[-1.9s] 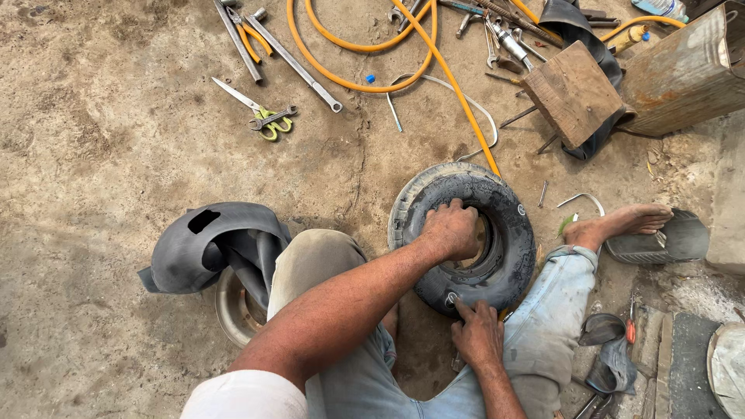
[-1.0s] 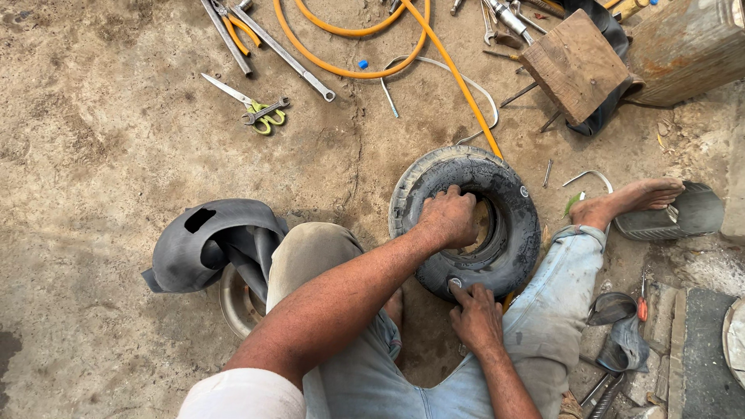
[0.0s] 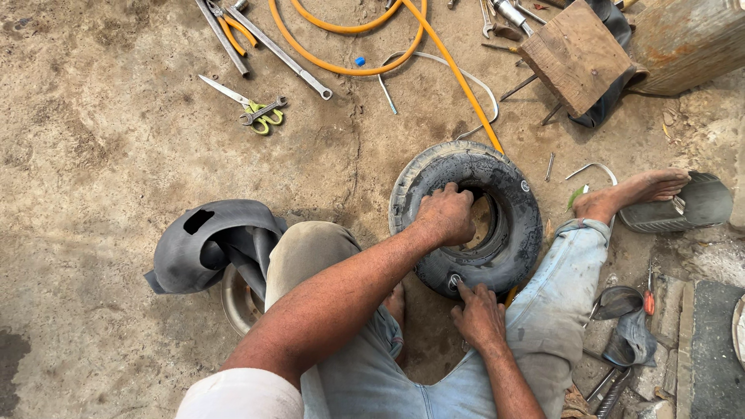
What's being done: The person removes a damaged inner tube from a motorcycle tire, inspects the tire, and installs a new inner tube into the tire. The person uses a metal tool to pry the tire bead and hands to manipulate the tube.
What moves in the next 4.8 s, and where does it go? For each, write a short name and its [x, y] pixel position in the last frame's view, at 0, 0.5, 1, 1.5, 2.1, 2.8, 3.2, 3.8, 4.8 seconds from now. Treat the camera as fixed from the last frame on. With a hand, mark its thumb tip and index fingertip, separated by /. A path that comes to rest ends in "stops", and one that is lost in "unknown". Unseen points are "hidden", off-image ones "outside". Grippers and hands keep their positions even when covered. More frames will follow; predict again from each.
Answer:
black inner tube with round patches: [477, 222] [479, 216] [488, 242] [486, 240] [479, 237] [493, 245] [520, 245] [522, 252] [503, 207]
left hand: [463, 225]/[464, 207] [465, 218]/[465, 200] [469, 230]/[473, 212] [459, 230]/[463, 212] [456, 293]/[459, 264] [494, 275]/[483, 266] [526, 263]/[512, 263] [530, 261]/[511, 260] [478, 250]/[472, 243]
right hand: [456, 311]/[462, 283] [457, 313]/[458, 281] [465, 320]/[467, 288] [462, 321]/[465, 287] [493, 280]/[492, 281] [534, 282]/[534, 295] [544, 281]/[522, 295] [544, 281]/[524, 298] [635, 340]/[624, 340]

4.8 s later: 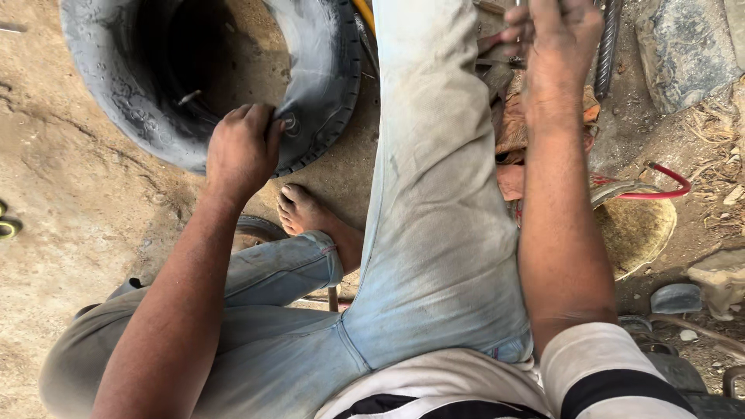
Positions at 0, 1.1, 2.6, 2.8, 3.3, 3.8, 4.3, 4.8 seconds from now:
black inner tube with round patches: [204, 64] [222, 45] [218, 115] [198, 139] outside stops
metal tire lever: hidden hidden hidden [578, 148] [501, 155] [417, 248] [451, 227] outside
left hand: [279, 116]/[268, 117] [271, 100]/[245, 106] [300, 143]/[286, 142] [276, 130]/[263, 125] outside outside outside outside
right hand: outside/[522, 1] [683, 184]/[708, 165] [506, 121]/[505, 127] [557, 184]/[553, 188] [470, 197]/[479, 191] [421, 262]/[433, 234] [458, 253]/[477, 233] [663, 266]/[661, 270]

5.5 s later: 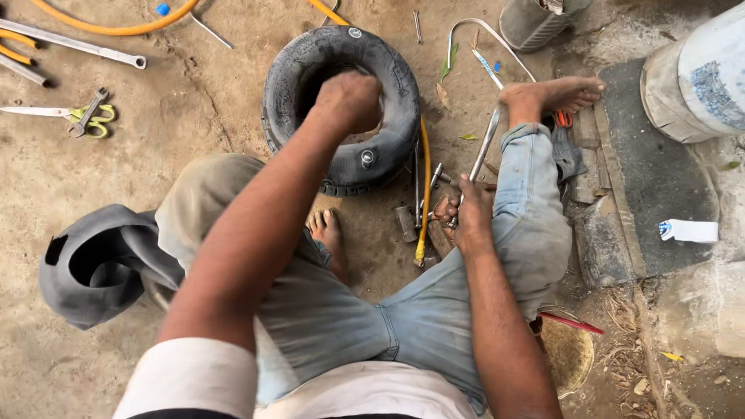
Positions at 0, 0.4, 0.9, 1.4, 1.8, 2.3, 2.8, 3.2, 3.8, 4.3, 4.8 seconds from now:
black inner tube with round patches: [342, 105] [356, 86] [357, 75] [355, 78] [356, 77] [380, 87] [360, 91] [363, 94] [356, 89] [357, 86] [369, 109]
metal tire lever: [478, 161] [470, 153] [494, 119] [413, 169] [421, 148] [429, 171] [432, 146] [452, 143] [417, 155] [456, 143] [424, 191]
left hand: [371, 104]/[370, 104] [381, 152]/[374, 140] [398, 135]/[386, 127] [392, 137]/[387, 131] [399, 133]/[391, 124] [414, 136]/[406, 126] [398, 145]/[394, 138] [397, 142]/[393, 133] [388, 140]/[387, 131] [389, 135]/[385, 130] [401, 156]/[397, 152]
right hand: [462, 176]/[457, 186] [447, 174]/[446, 180] [470, 155]/[467, 159] [407, 187]/[416, 203] [410, 176]/[414, 191] [412, 186]/[420, 208] [418, 180]/[419, 201] [425, 176]/[421, 192] [414, 176]/[416, 196] [423, 166]/[423, 172] [413, 211]/[421, 232]

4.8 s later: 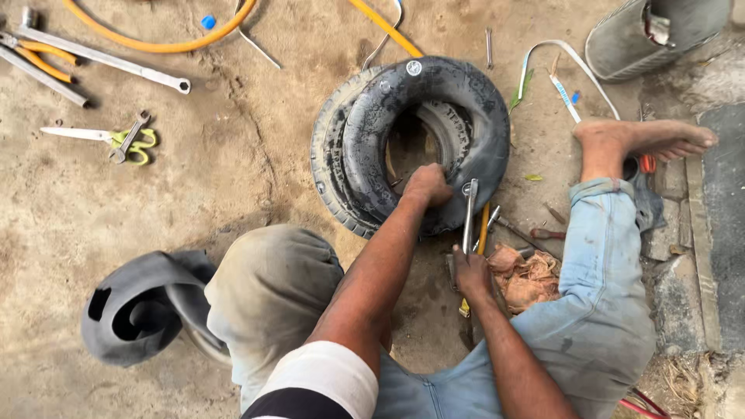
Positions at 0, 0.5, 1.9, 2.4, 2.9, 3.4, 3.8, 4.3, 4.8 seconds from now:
black inner tube with round patches: [426, 142] [427, 135] [429, 118] [432, 132] [423, 133] [429, 125] [422, 159] [406, 171] [428, 206]
metal tire lever: [469, 223] [515, 194] [480, 186] [517, 209] [493, 201] hidden hidden hidden hidden
left hand: [452, 189]/[446, 181] [449, 184]/[447, 173] [453, 167]/[447, 154] [449, 171]/[442, 157] [477, 171]/[439, 156] [465, 168]/[447, 147] [536, 127]/[527, 105] [380, 190]/[384, 166] [389, 257]/[392, 229]
right hand: [456, 244]/[462, 265] [492, 227]/[485, 239] [469, 222]/[470, 240] [475, 218]/[469, 234] [477, 218]/[476, 231] [451, 220]/[452, 223] [442, 217]/[444, 219] [472, 233]/[469, 221] [419, 234]/[420, 223]

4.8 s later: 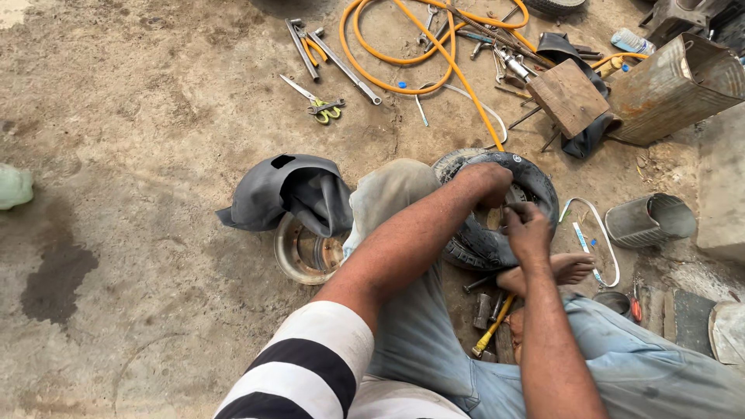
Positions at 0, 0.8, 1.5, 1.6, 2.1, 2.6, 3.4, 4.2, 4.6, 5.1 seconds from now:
black inner tube with round patches: [506, 209] [494, 183] [499, 177] [503, 176] [507, 188] [494, 177] [496, 162] [490, 165] stops
left hand: [487, 207]/[493, 196] [502, 155]/[501, 145] [482, 181]/[481, 171] [489, 184]/[487, 174] [492, 193]/[494, 182] [488, 194]/[492, 184] [496, 185]/[500, 185] [505, 191]/[506, 187] stops
right hand: [506, 209]/[505, 207] [457, 222]/[465, 218] [467, 221]/[471, 222] [476, 220]/[480, 221] [467, 215]/[475, 215] [451, 223]/[473, 211] [459, 204]/[469, 200] [439, 210]/[450, 196] stops

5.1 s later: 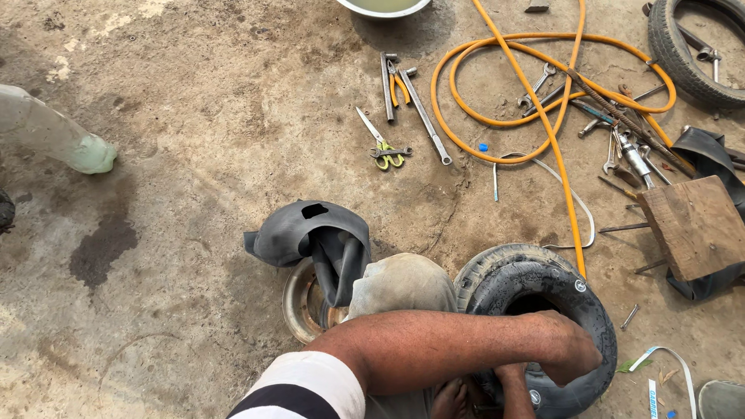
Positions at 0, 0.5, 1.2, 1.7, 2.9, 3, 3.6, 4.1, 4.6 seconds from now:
black inner tube with round patches: [545, 338] [548, 319] [565, 310] [676, 344] [701, 366] stops
left hand: [558, 375]/[564, 368] [545, 360]/[548, 361] [549, 354]/[554, 350] [547, 325]/[551, 324] [568, 352]/[567, 350] [567, 351]/[567, 348] [557, 360]/[561, 355] stops
right hand: [482, 323]/[500, 314] [487, 335]/[504, 327] [485, 333]/[503, 329] [570, 408]/[600, 403] [504, 339]/[514, 337] [505, 342]/[515, 340] [496, 333]/[505, 326] [509, 341]/[518, 332] [507, 342]/[516, 330]

